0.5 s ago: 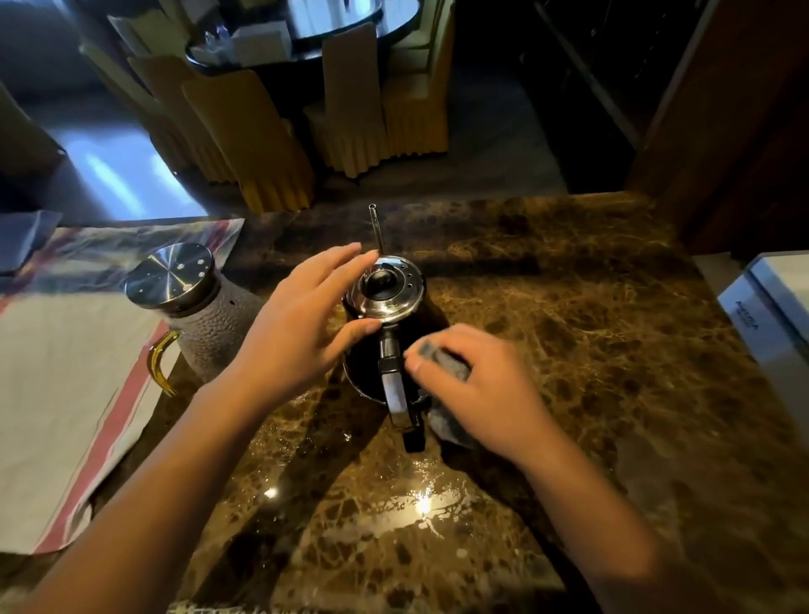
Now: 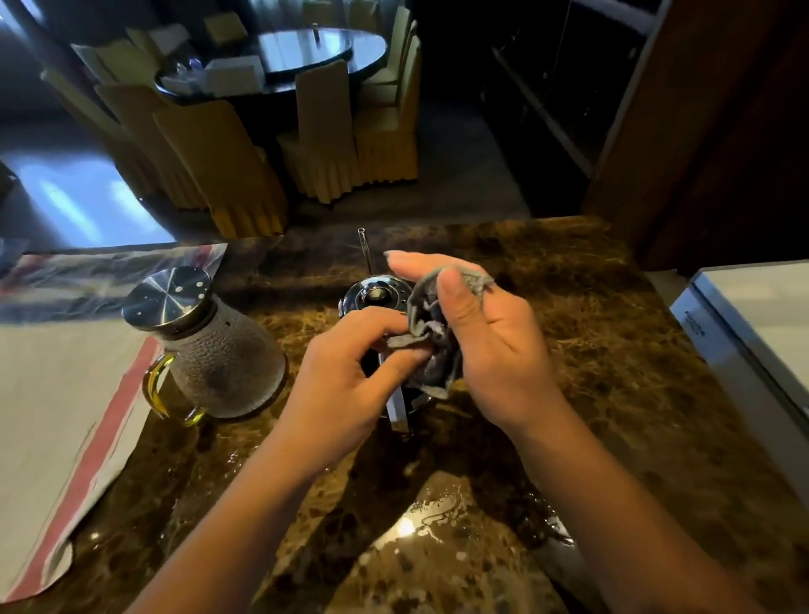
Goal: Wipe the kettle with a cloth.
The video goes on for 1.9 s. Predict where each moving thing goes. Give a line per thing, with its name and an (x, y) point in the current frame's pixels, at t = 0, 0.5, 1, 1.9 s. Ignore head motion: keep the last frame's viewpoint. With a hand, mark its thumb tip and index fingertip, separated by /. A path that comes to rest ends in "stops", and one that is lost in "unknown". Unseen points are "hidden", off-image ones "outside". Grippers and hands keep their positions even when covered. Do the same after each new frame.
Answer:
gray cloth: (439, 329) (354, 394) (606, 396) (623, 350)
left hand: (419, 348)/(425, 328) (288, 311)/(318, 330) (555, 315)/(560, 345) (568, 292)/(556, 286)
right hand: (446, 275)/(405, 263) (477, 404)/(467, 419) (745, 320)/(724, 315) (651, 286)/(649, 271)

